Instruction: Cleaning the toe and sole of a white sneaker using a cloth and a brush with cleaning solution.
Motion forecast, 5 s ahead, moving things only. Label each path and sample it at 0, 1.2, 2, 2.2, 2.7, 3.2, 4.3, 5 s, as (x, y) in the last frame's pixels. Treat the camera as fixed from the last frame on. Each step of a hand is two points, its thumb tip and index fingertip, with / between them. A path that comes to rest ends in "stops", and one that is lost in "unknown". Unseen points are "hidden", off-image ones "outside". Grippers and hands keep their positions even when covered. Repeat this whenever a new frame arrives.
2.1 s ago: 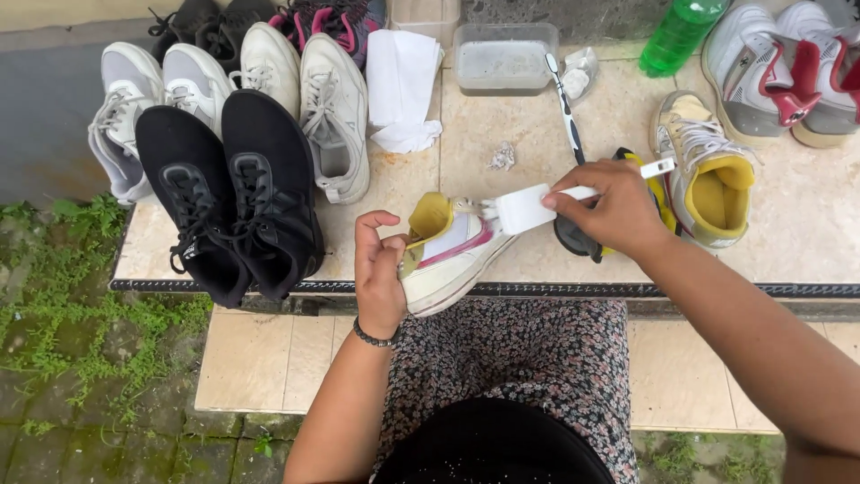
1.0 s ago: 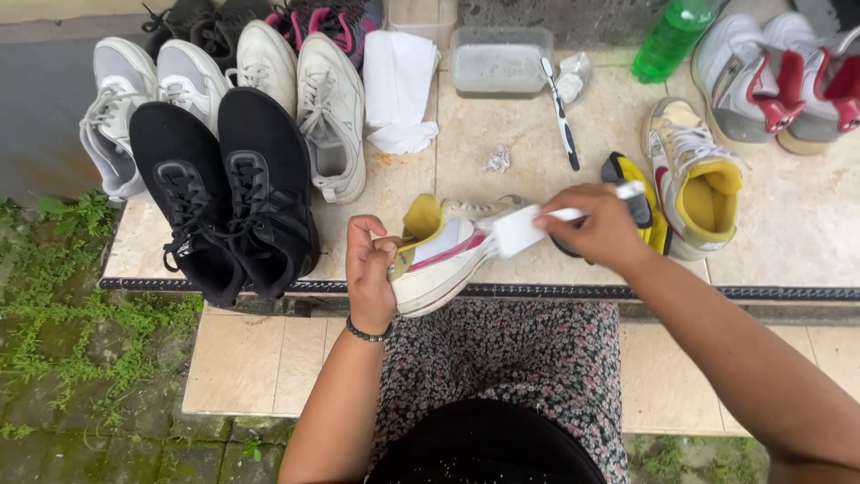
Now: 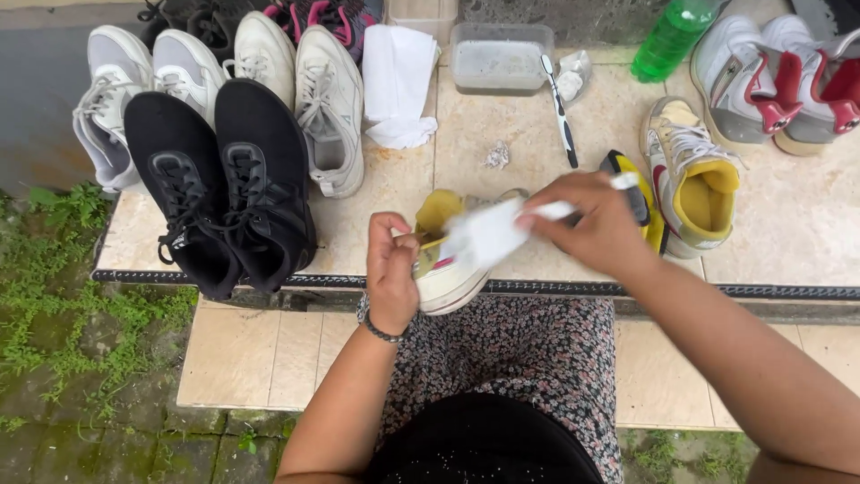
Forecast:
white sneaker with pink swoosh and yellow lining: (450, 262) (481, 224) (492, 243) (477, 223) (484, 185) (447, 173) (493, 188) (510, 186)
white scrub brush with handle: (517, 223) (537, 251) (551, 204) (602, 159) (548, 126) (551, 189) (559, 143) (592, 166)
left hand: (406, 246)/(403, 233) (374, 247)/(454, 190) (351, 246)/(465, 172) (397, 195)/(426, 172) (508, 197)/(462, 151) (446, 191)/(406, 158) (487, 179)/(458, 144) (441, 168)/(480, 127)
right hand: (524, 220)/(523, 209) (534, 252)/(542, 230) (552, 202)/(553, 191) (617, 161)/(615, 154) (583, 145)/(561, 116) (581, 204)/(554, 182) (595, 170)/(570, 136) (624, 181)/(596, 160)

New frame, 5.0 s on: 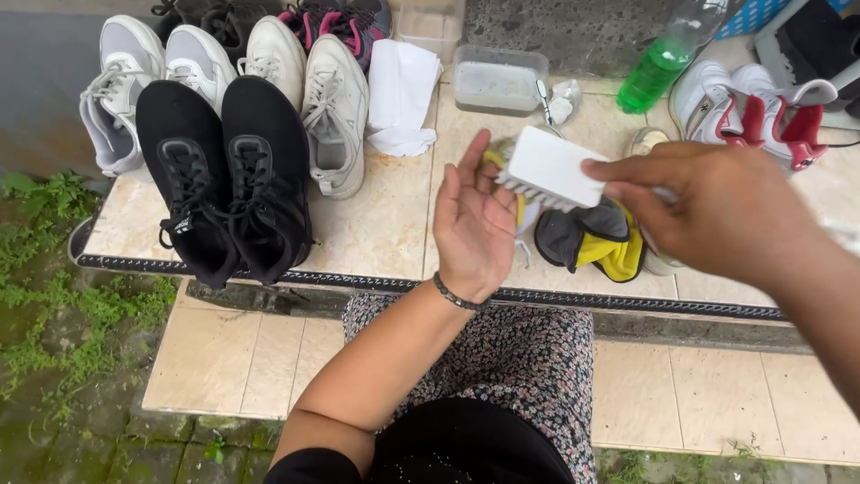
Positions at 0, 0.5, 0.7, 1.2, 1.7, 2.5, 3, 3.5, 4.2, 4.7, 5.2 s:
white sneaker with pink swoosh and yellow lining: (511, 191) (510, 179) (485, 165) (456, 160) (440, 157) (448, 181) (438, 177) (428, 181) (414, 181) (407, 182) (388, 188)
white scrub brush with handle: (586, 176) (607, 162) (554, 158) (507, 189) (503, 198) (521, 155) (518, 170) (507, 185) (485, 228) (493, 233) (490, 224)
left hand: (449, 170)/(486, 135) (438, 158)/(466, 137) (426, 148)/(441, 126) (436, 123)/(403, 120) (420, 125)/(391, 121) (402, 154)/(392, 135) (386, 152)/(376, 134) (380, 159)/(370, 142) (363, 171)/(345, 158) (361, 172)/(368, 150) (360, 180)/(342, 158)
right hand: (614, 191)/(590, 171) (635, 175)/(610, 150) (580, 187)/(567, 171) (517, 205)/(510, 191) (509, 213)/(504, 199) (532, 173)/(525, 157) (528, 187)/(525, 173) (518, 200)/(513, 183) (495, 239)/(491, 224) (501, 247)/(498, 230) (497, 240)/(495, 224)

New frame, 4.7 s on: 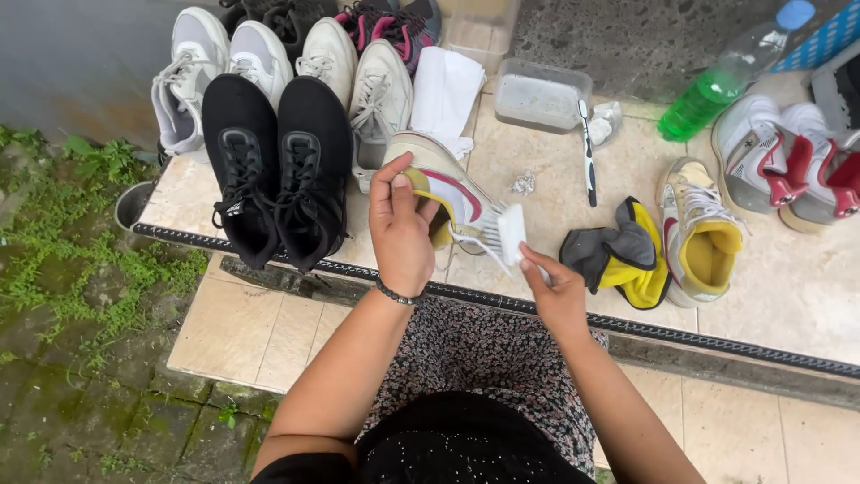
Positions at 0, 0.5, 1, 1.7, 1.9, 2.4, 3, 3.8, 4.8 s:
white sneaker with pink swoosh and yellow lining: (441, 195) (423, 198) (427, 212) (426, 223) (426, 226) (451, 225) (461, 246) (459, 243) (476, 219)
white scrub brush with handle: (517, 249) (515, 241) (531, 239) (497, 236) (543, 259) (585, 236) (542, 91) (550, 83) (564, 73)
left hand: (400, 181)/(408, 161) (397, 188)/(382, 166) (394, 211)/(381, 193) (405, 231)/(396, 218) (376, 226)/(366, 213) (402, 231)/(383, 200) (404, 229)/(403, 218) (396, 231)/(397, 224) (416, 209)/(413, 202)
right hand: (523, 263)/(522, 246) (520, 256)/(520, 241) (535, 251)/(536, 237) (500, 255)/(499, 237) (552, 270)/(548, 254) (596, 248)/(592, 229) (546, 97)/(544, 94) (556, 94)/(555, 85) (568, 86)/(567, 76)

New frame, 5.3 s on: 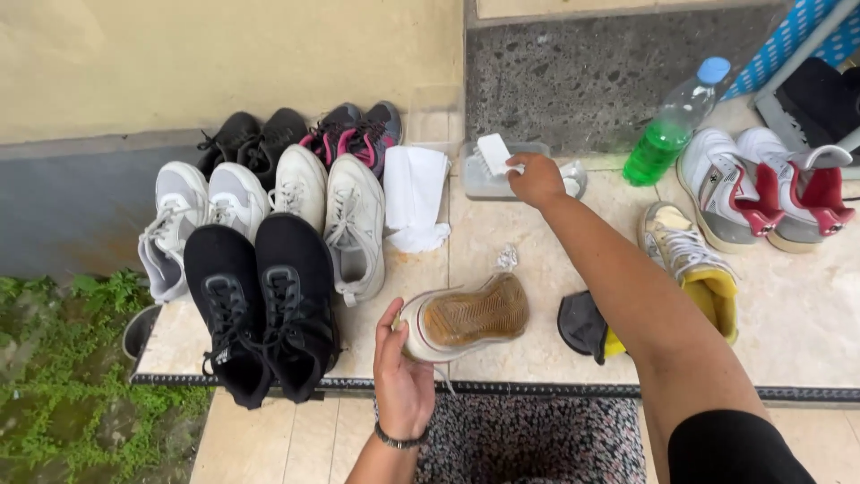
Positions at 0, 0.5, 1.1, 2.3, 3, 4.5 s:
white sneaker with pink swoosh and yellow lining: (464, 319) (461, 309) (467, 299) (464, 347) stops
white scrub brush with handle: (507, 163) (499, 171) (508, 155) (531, 321) (492, 338) (543, 310)
left hand: (402, 325)/(400, 299) (388, 313)/(399, 292) (453, 333)/(407, 272) (477, 384)/(428, 329) (464, 381)/(417, 329) (466, 393)/(413, 339)
right hand: (513, 171)/(507, 165) (506, 180)/(501, 175) (515, 168)/(512, 155) (545, 338)/(535, 325) (511, 350)/(498, 339) (559, 326)/(550, 318)

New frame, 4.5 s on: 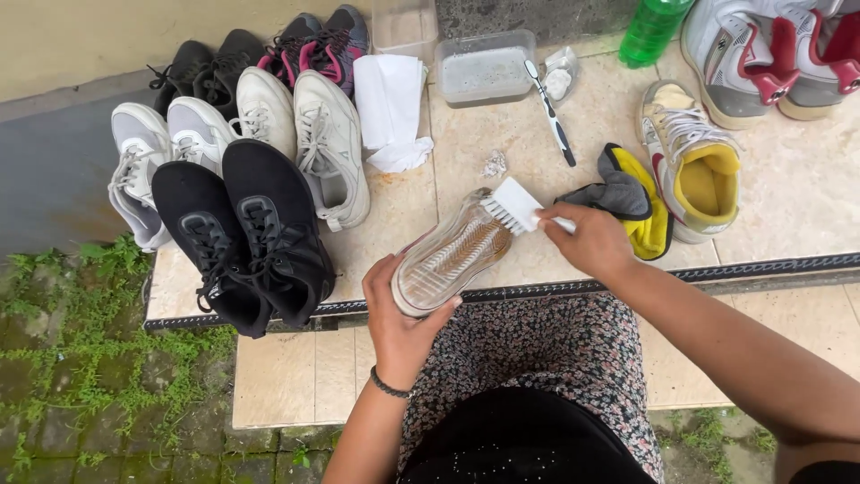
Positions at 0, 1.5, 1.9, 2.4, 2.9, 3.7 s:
white sneaker with pink swoosh and yellow lining: (453, 255) (438, 251) (427, 257) (424, 256) (435, 262) (442, 275)
white scrub brush with handle: (532, 212) (472, 269) (499, 233) (497, 239) (521, 191) (495, 232)
left hand: (457, 301)/(398, 255) (438, 288)/(380, 257) (423, 288)/(372, 264) (419, 290)/(369, 263) (422, 306)/(373, 271) (441, 328)/(398, 296)
right hand: (550, 226)/(540, 220) (484, 272)/(472, 269) (512, 249)/(500, 243) (510, 250)/(500, 246) (532, 199)/(523, 198) (513, 241)/(495, 236)

